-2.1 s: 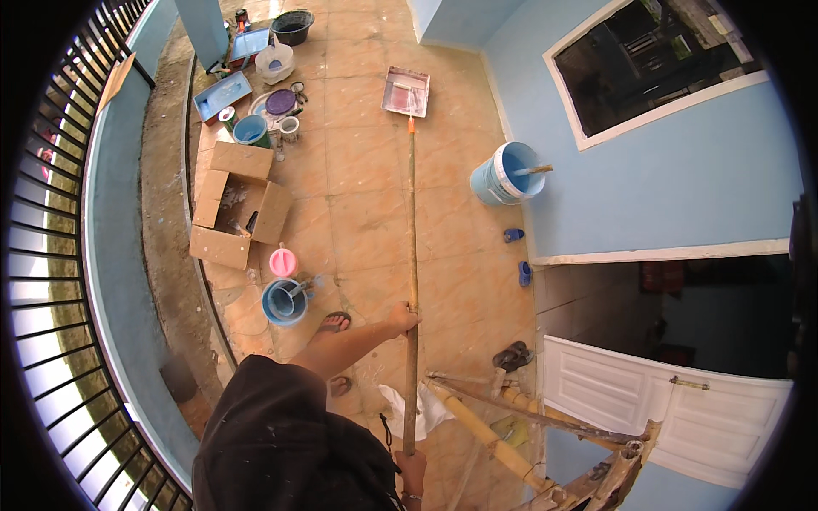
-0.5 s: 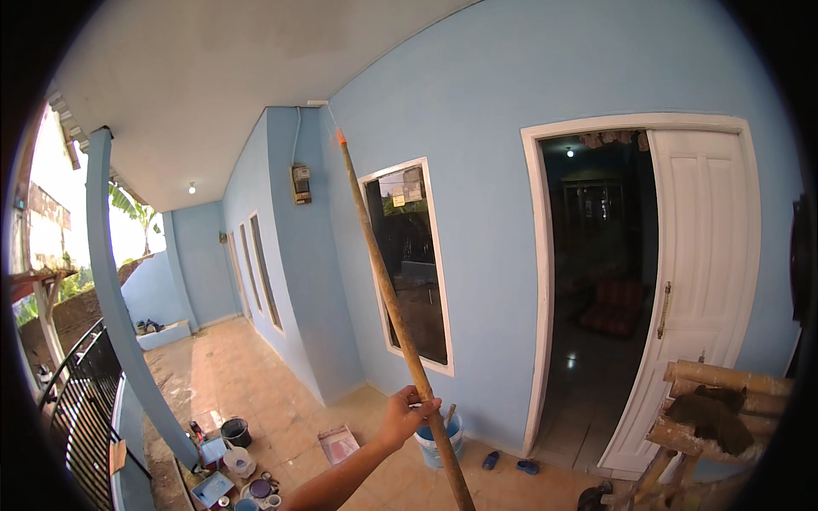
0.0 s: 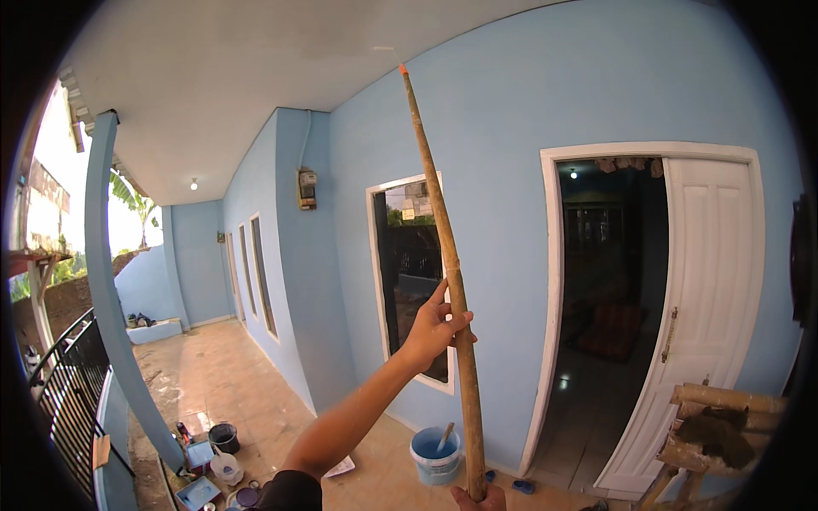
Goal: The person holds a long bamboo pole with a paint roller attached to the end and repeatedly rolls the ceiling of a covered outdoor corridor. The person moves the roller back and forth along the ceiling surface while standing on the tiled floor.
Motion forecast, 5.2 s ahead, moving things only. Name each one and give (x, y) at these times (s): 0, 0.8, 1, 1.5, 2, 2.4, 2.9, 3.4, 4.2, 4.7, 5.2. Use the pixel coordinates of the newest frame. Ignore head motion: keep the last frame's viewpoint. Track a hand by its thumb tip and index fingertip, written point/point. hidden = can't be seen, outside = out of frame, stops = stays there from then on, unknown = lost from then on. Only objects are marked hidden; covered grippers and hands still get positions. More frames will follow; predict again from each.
bamboo pole with paint roller: (447, 249) (455, 251) (501, 290) (674, 426) (572, 353) (449, 246) (426, 201) (465, 254) (711, 493) hidden outside
left hand: (472, 315)/(446, 280) (472, 297)/(445, 260) (523, 355)/(476, 297) unknown
right hand: (454, 488)/(460, 492) (452, 492)/(459, 500) outside unknown

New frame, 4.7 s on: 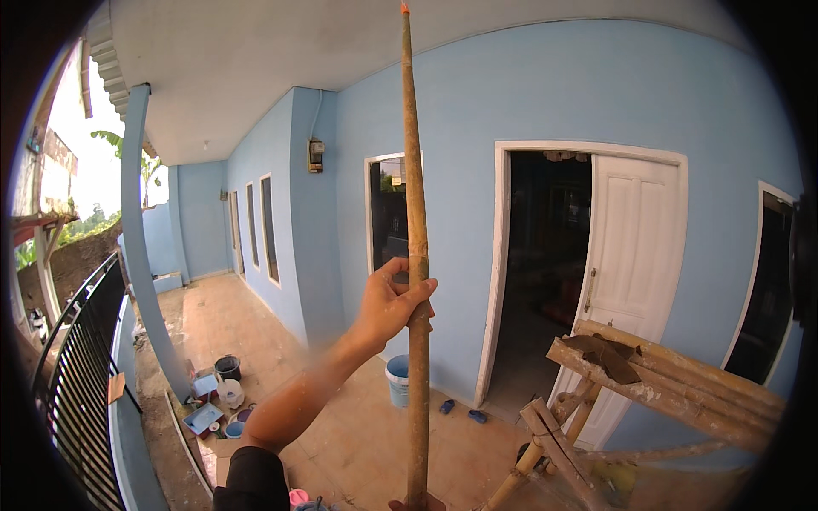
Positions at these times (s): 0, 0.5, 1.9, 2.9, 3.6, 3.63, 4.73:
bamboo pole with paint roller: (418, 243) (419, 251) (372, 219) (365, 428) (373, 433) (372, 431) (389, 443)
left hand: (435, 281)/(422, 274) (432, 310)/(423, 301) (393, 204)/(387, 212) (386, 449)/(384, 455) (394, 449)/(393, 454) (392, 447)/(392, 452) (406, 447)/(405, 455)
right hand: (389, 497)/(403, 505) (393, 492)/(405, 500) (342, 474)/(356, 487) outside (435, 510)/(444, 510) (432, 507)/(441, 508) outside

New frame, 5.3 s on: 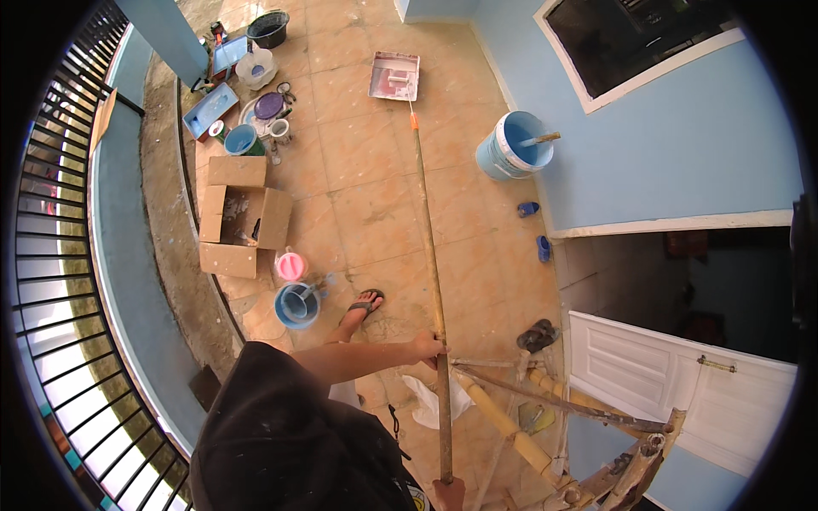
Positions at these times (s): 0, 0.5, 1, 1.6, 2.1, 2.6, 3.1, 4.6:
bamboo pole with paint roller: (436, 294) (428, 314) (671, 498) hidden hidden hidden hidden hidden
left hand: (448, 348)/(442, 348) (426, 404)/(418, 397) outside unknown
right hand: (434, 478)/(439, 484) (405, 464)/(407, 463) (408, 499)/(411, 493) outside outside outside (668, 477)/(665, 477) outside

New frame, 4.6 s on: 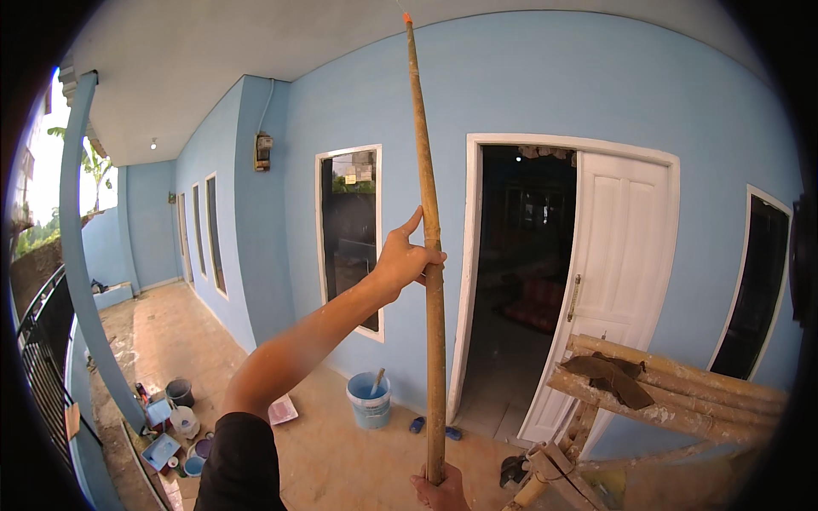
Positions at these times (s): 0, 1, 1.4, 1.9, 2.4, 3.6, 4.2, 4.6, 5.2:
bamboo pole with paint roller: (431, 224) (467, 228) (560, 284) (478, 209) (438, 218) (578, 271) (476, 321) (352, 464) (322, 440)
left hand: (440, 258)/(417, 215) (480, 258)/(459, 227) (591, 353)/(565, 319) (489, 226)/(470, 212) (450, 243)/(431, 228) (588, 282)/(536, 245) (491, 386)/(465, 356) outside (364, 495)/(359, 489)
right hand: (410, 475)/(425, 477) (452, 464)/(461, 465) outside (465, 477)/(475, 477) (429, 474)/(444, 477) outside outside outside outside

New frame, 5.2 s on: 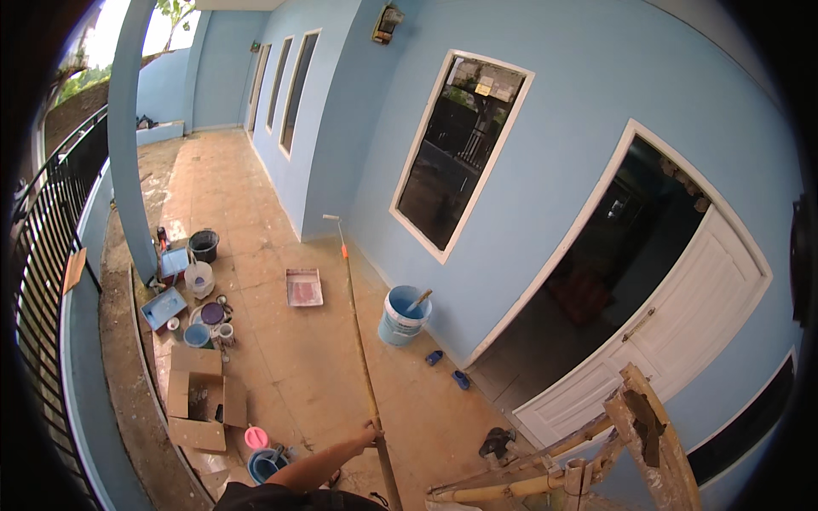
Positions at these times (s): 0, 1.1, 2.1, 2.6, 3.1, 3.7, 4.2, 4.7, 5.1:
bamboo pole with paint roller: (364, 364) (358, 387) (366, 406) (363, 407) (363, 388) (552, 262) hidden hidden hidden
left hand: (383, 434)/(377, 423) (380, 420)/(373, 417) (388, 441)/(377, 438) (384, 442)/(381, 439) (403, 499)/(391, 490) outside unknown
right hand: (402, 510)/outside outside outside outside outside outside unknown

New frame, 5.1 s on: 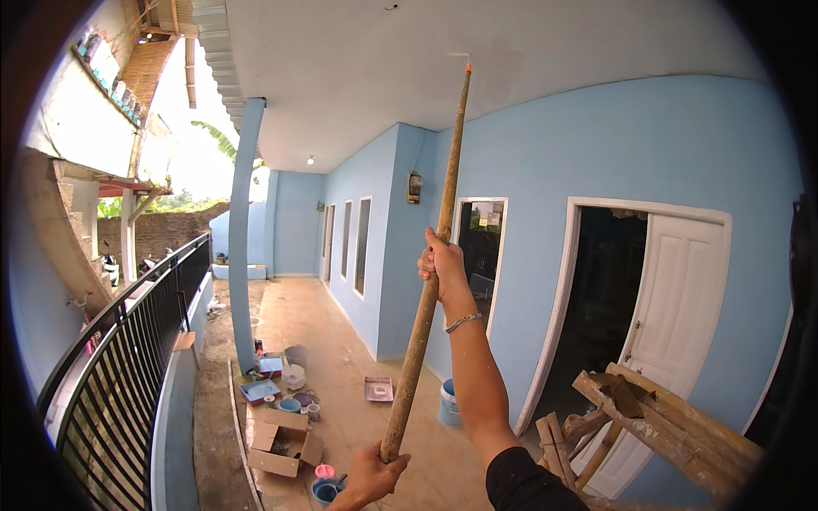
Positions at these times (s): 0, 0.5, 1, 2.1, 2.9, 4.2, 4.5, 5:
bamboo pole with paint roller: (442, 236) (398, 290) (378, 273) (344, 277) (358, 251) (349, 232) (330, 275) (337, 265)
left hand: (407, 461)/(394, 466) outside outside outside (319, 461)/(314, 463) (311, 439)/(304, 442) (295, 499)/(291, 501) (302, 500)/(298, 498)
right hand: (427, 228)/(433, 249) (388, 336)/(371, 369) (378, 278)/(359, 308) (328, 333)/(307, 359) (361, 260)/(344, 283) (355, 235)/(339, 257) (316, 306)/(302, 330) (337, 279)/(318, 306)

